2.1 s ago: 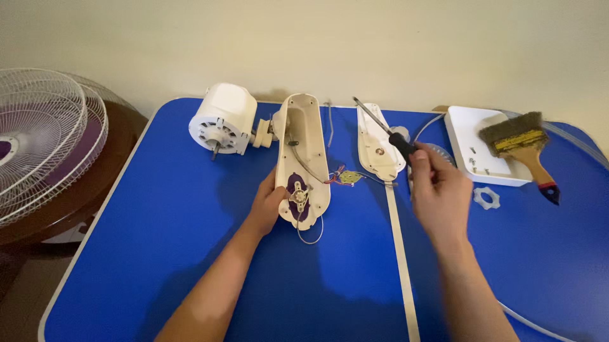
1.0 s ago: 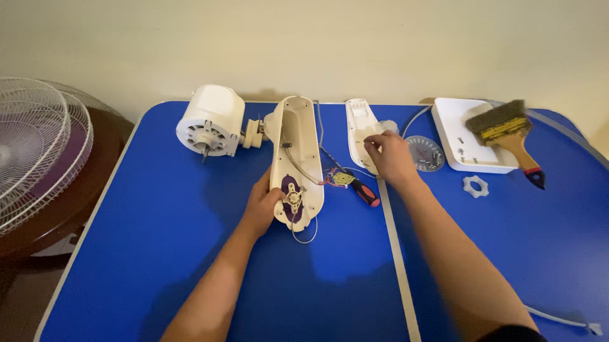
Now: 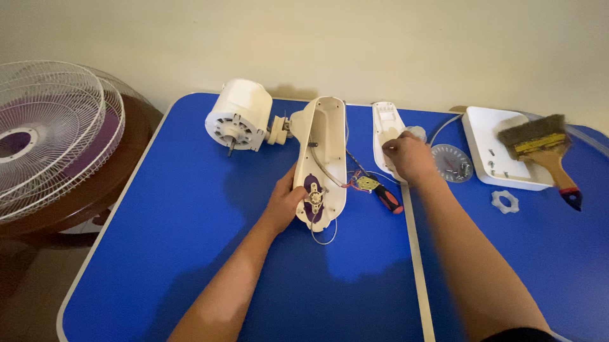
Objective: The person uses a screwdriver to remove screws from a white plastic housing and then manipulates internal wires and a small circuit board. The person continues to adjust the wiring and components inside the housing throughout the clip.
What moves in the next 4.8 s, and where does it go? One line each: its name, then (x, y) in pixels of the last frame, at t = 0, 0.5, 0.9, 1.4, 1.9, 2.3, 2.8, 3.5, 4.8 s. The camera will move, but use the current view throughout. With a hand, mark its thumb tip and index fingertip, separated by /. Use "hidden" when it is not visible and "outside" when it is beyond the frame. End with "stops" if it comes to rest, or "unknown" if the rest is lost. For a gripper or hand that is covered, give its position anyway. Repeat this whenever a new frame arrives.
black and red screwdriver: (378, 189) (378, 189) (378, 189) (378, 189) (378, 189) (378, 189) (378, 189) hidden (413, 153)
white plastic fan housing with motor: (322, 163) (322, 163) (319, 161) (316, 158) (311, 166) (310, 165) (309, 166) (311, 166) (317, 161)
right hand: (388, 149)/(386, 148) (400, 132)/(399, 132) (384, 125)/(374, 111) (343, 126)/(345, 120) (313, 146)/(309, 140) (309, 144)/(311, 140) (312, 147)/(312, 145) (309, 146)/(309, 141) (429, 166)/(442, 157)

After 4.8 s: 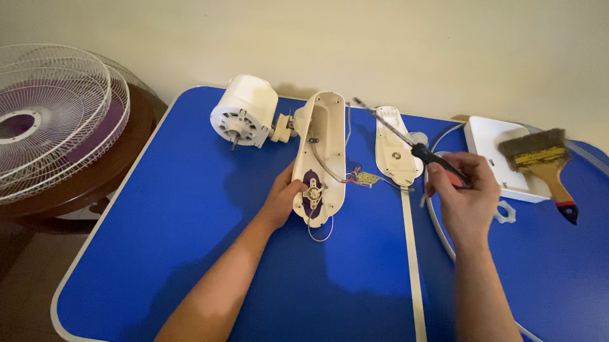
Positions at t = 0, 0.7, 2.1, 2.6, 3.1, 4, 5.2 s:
black and red screwdriver: (420, 151) (372, 171) (360, 153) (356, 144) (355, 144) (355, 151) (354, 152)
right hand: (432, 167)/(446, 159) (384, 181)/(391, 175) (375, 161)/(390, 138) (380, 134)/(384, 127) (382, 134)/(389, 123) (379, 153)/(385, 135) (376, 148)/(378, 130)

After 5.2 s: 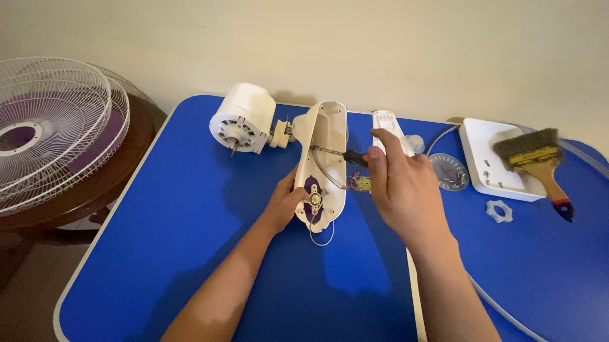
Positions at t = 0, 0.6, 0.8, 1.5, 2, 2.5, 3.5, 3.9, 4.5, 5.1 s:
black and red screwdriver: (351, 157) (351, 156) (349, 156) (353, 157) (356, 154) (352, 151) (355, 158) (352, 156) (359, 157) (376, 151)
left hand: (306, 195)/(312, 161) (305, 193)/(313, 160) (305, 194)/(310, 160) (305, 194)/(313, 161) (305, 194)/(311, 162) (305, 193)/(308, 156) (294, 192)/(301, 156) stops
right hand: (374, 152)/(375, 134) (373, 157)/(377, 151) (372, 162)/(370, 138) (376, 157)/(381, 140) (379, 152)/(385, 136) (367, 154)/(378, 145) (374, 152)/(381, 148) (373, 156)/(389, 164) (381, 155)/(385, 150) (420, 134)/(404, 149)

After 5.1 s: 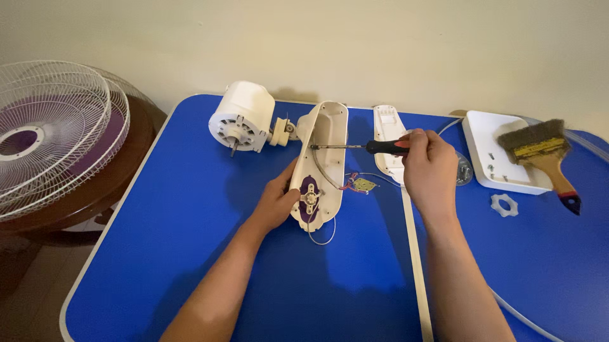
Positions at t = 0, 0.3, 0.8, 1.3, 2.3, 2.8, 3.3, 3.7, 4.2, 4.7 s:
black and red screwdriver: (374, 146) (378, 142) (373, 147) (372, 147) (362, 154) (359, 159) (360, 158) (356, 155) stops
right hand: (418, 128)/(402, 143) (424, 128)/(407, 142) (415, 128)/(403, 139) (412, 128)/(400, 139) (377, 149)/(396, 156) (379, 157)/(397, 173) (384, 150)/(397, 164) (374, 159)/(386, 155) (373, 160)/(386, 148) (373, 157)/(387, 142)

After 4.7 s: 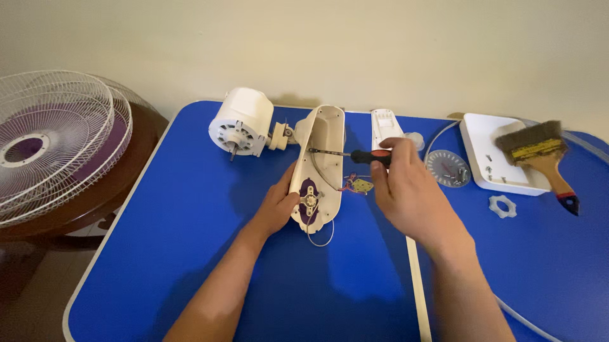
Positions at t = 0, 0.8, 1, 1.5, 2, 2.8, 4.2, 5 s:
black and red screwdriver: (358, 157) (355, 158) (354, 159) (355, 160) (359, 158) (359, 156) (347, 161) (342, 152)
right hand: (373, 161)/(386, 146) (367, 162)/(386, 163) (364, 165)/(384, 163) (368, 165)/(384, 161) (374, 154)/(388, 159) (380, 154)/(387, 155) (358, 175)/(374, 162) (360, 150)/(370, 143)

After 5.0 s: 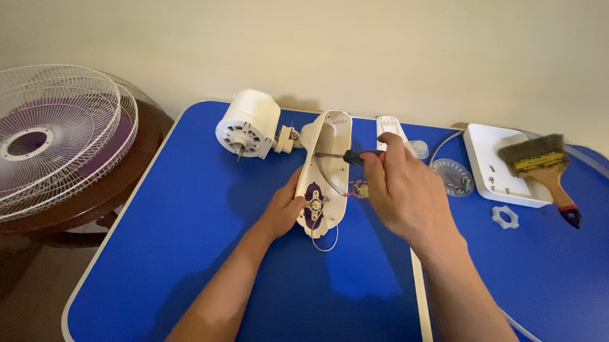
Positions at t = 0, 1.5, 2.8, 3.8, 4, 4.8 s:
right hand: (369, 155)/(378, 148) (372, 156)/(378, 139) (372, 160)/(388, 167) (361, 148)/(373, 141) (365, 151)/(370, 128) (367, 155)/(383, 160)

